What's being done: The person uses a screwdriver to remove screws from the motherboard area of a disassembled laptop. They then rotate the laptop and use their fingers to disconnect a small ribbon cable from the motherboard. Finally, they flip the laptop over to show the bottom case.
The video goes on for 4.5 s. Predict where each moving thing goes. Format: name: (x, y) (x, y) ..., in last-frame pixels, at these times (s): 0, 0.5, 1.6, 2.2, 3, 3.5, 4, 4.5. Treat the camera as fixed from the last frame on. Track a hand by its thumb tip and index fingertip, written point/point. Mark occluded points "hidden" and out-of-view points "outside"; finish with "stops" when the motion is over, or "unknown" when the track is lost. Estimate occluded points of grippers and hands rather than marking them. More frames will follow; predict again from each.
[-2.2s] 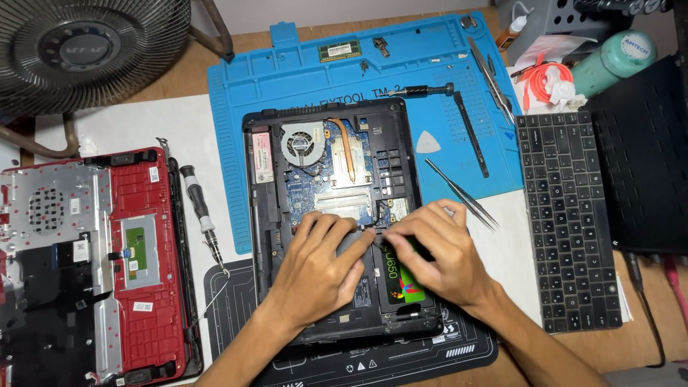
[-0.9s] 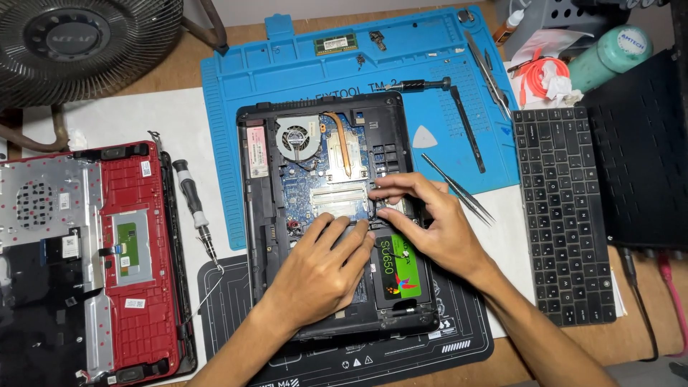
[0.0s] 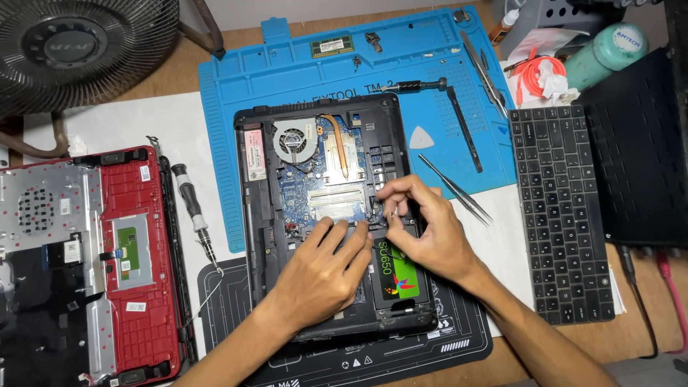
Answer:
left hand: (367, 250)/(365, 242) (365, 252)/(366, 242) (368, 252)/(369, 237) (360, 250)/(362, 227) (360, 255)/(365, 227) (358, 254)/(362, 226) (362, 249)/(367, 223) (360, 246)/(368, 221)
right hand: (390, 222)/(380, 199) (379, 215)/(373, 193) (378, 216)/(376, 211) (378, 227)/(376, 209) (380, 213)/(382, 209) (379, 211)/(381, 210) (379, 210)/(379, 208) (385, 225)/(387, 214)

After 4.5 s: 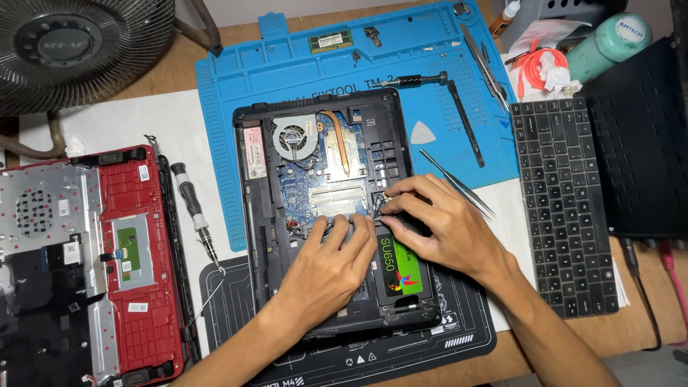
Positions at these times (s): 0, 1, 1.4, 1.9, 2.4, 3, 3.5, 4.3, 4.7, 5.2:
left hand: (361, 244)/(369, 219) (354, 246)/(369, 221) (356, 249)/(369, 223) (356, 248)/(368, 223) (359, 210)/(366, 190) (369, 210)/(371, 207) (365, 211)/(369, 211) (365, 211)/(368, 209) (368, 219)/(370, 212) (366, 220)/(367, 211)
right hand: (386, 222)/(387, 211) (376, 214)/(378, 206) (395, 198)/(387, 191) (379, 201)/(380, 198) (376, 196)/(374, 193) (388, 217)/(390, 205) (382, 217)/(387, 210) (381, 212)/(387, 207) (381, 215)/(386, 213) (387, 216)/(390, 212)

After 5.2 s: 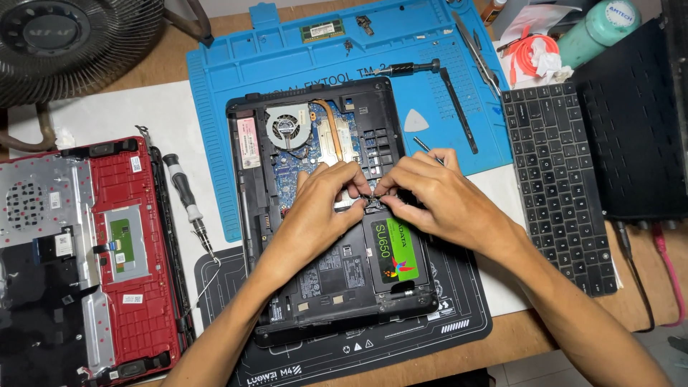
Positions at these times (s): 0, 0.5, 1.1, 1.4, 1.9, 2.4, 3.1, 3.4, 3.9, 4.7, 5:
left hand: (364, 207)/(365, 197) (360, 209)/(364, 200) (361, 209)/(365, 200) (363, 208)/(368, 198) (363, 207)/(370, 198) (362, 206)/(364, 190) (363, 209)/(361, 196) (365, 207)/(364, 193) (365, 207)/(366, 196) (365, 206)/(379, 202) (364, 206)/(380, 199)
right hand: (385, 202)/(388, 198) (377, 191)/(378, 189) (391, 198)/(391, 202) (390, 210)/(386, 191) (376, 201)/(374, 189) (375, 189)/(378, 187) (396, 163)/(385, 162) (407, 185)/(401, 174) (411, 193)/(409, 188) (402, 206)/(400, 203) (398, 208)/(398, 202)

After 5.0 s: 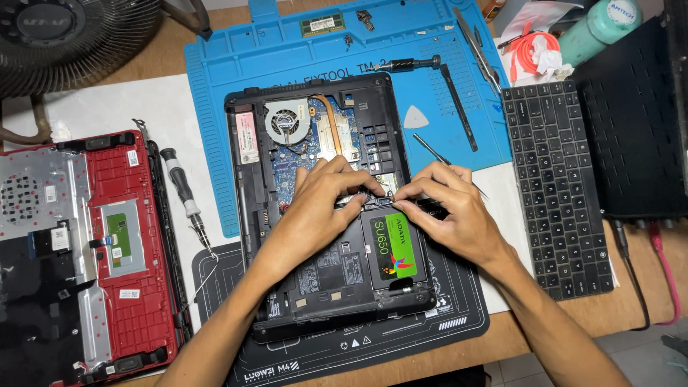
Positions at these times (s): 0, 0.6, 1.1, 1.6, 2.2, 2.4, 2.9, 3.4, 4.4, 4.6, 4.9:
left hand: (364, 203)/(380, 196) (364, 202)/(379, 197) (363, 203)/(379, 196) (364, 205)/(380, 198) (362, 221)/(389, 209) (360, 227)/(390, 205) (375, 228)/(387, 212) (357, 201)/(364, 201) (360, 215)/(377, 208) (364, 221)/(374, 212) (366, 225)/(374, 215)
right hand: (398, 204)/(397, 199) (399, 203)/(400, 200) (403, 203)/(403, 201) (403, 205)/(407, 206) (408, 205)/(409, 206) (412, 208)/(411, 210) (411, 208)/(408, 208) (398, 200)/(395, 192) (392, 202)/(391, 196) stops

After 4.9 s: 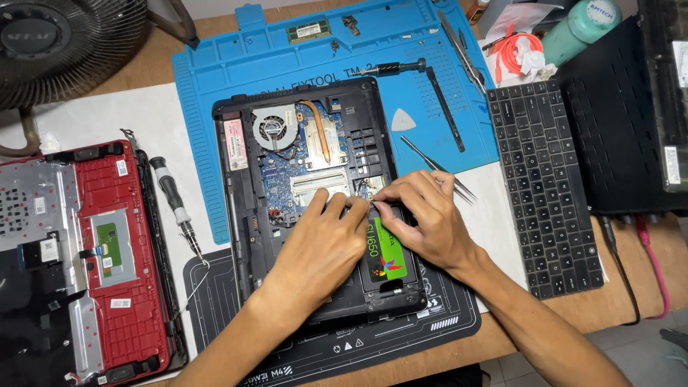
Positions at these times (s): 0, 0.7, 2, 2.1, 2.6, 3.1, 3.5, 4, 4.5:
thin black antenna cable: (370, 199) (372, 201) (370, 200) (370, 199) (368, 201) (370, 200) (377, 201) (385, 199) (384, 201)
right hand: (377, 203)/(378, 200) (382, 206)/(381, 205) (386, 213)/(380, 206) (387, 213)/(379, 207) (385, 212)/(379, 209) (383, 210)/(378, 206) (388, 203)/(389, 200) (400, 198)/(399, 197) (391, 204)/(391, 200)

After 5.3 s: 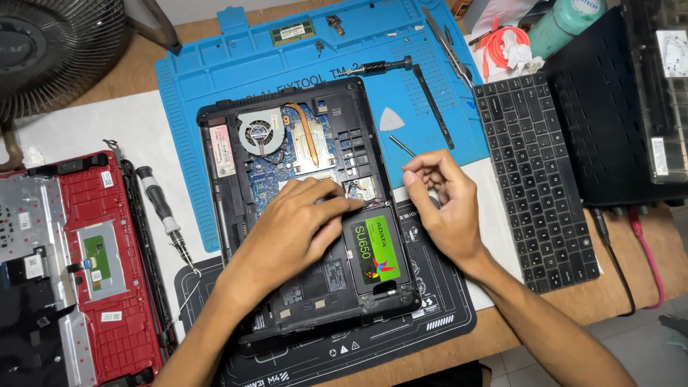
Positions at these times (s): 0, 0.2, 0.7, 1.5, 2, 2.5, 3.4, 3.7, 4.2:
thin black antenna cable: (365, 201) (350, 197) (356, 193) (355, 195) (354, 194) (358, 195) (353, 198) (352, 198) (359, 198)
left hand: (339, 217)/(355, 213) (329, 191)/(345, 182) (346, 190)/(355, 184) (349, 188)/(352, 191) (350, 186)/(356, 188) (353, 193)/(360, 187) (351, 190)/(353, 191) stops
right hand: (411, 175)/(406, 168) (398, 181)/(395, 177) (370, 194)/(366, 187) (376, 194)/(369, 189) (370, 196)/(365, 189) (369, 189)/(367, 184) (365, 199)/(361, 195) (364, 199)/(361, 194) (380, 190)/(375, 187)

